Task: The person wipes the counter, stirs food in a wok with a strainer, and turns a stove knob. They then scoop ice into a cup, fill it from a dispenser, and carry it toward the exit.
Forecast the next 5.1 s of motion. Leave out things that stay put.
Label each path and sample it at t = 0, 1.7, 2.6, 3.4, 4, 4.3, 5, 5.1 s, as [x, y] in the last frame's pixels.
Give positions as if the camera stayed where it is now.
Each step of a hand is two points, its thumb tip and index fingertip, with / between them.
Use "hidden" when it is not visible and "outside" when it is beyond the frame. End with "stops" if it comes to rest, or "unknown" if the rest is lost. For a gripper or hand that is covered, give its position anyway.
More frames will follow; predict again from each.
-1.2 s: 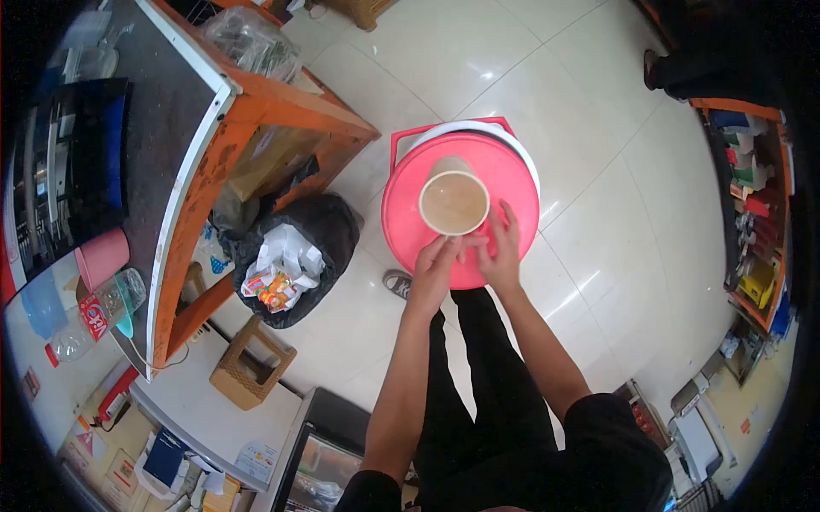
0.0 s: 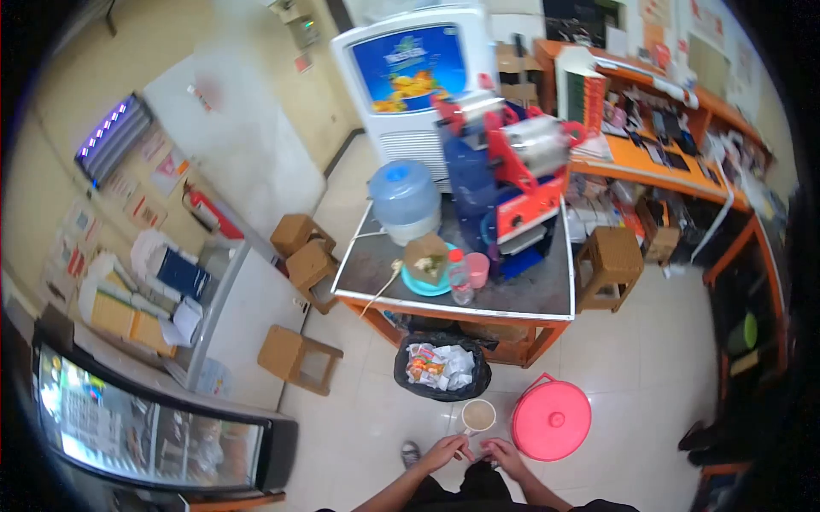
white plastic mug: [478, 417] [281, 206] [355, 132] [419, 106] [431, 115] [411, 95] hidden hidden
left hand: [464, 437]/[466, 450] [263, 309]/[267, 311] [306, 184]/[308, 189] [328, 145]/[329, 149] [365, 65]/[368, 63] [368, 60]/[371, 56] stops
right hand: [492, 445]/[484, 441] [284, 209]/[287, 213] [354, 136]/[358, 137] [414, 107]/[415, 112] [424, 115]/[428, 122] [410, 94]/[414, 100] [407, 82]/[410, 87] [406, 82]/[409, 87]

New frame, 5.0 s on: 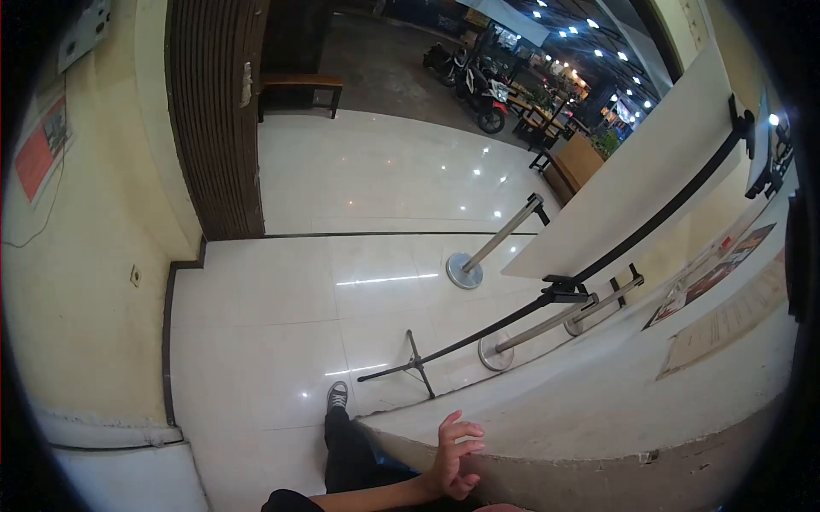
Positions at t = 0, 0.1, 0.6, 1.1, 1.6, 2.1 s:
left hand: [479, 474]/[480, 442] [479, 473]/[480, 442] [479, 467]/[482, 440] [364, 445]/[379, 446] [285, 451]/[287, 455] [193, 431]/[196, 435]
right hand: [566, 504]/[564, 506] [565, 505]/[563, 507] outside outside outside outside

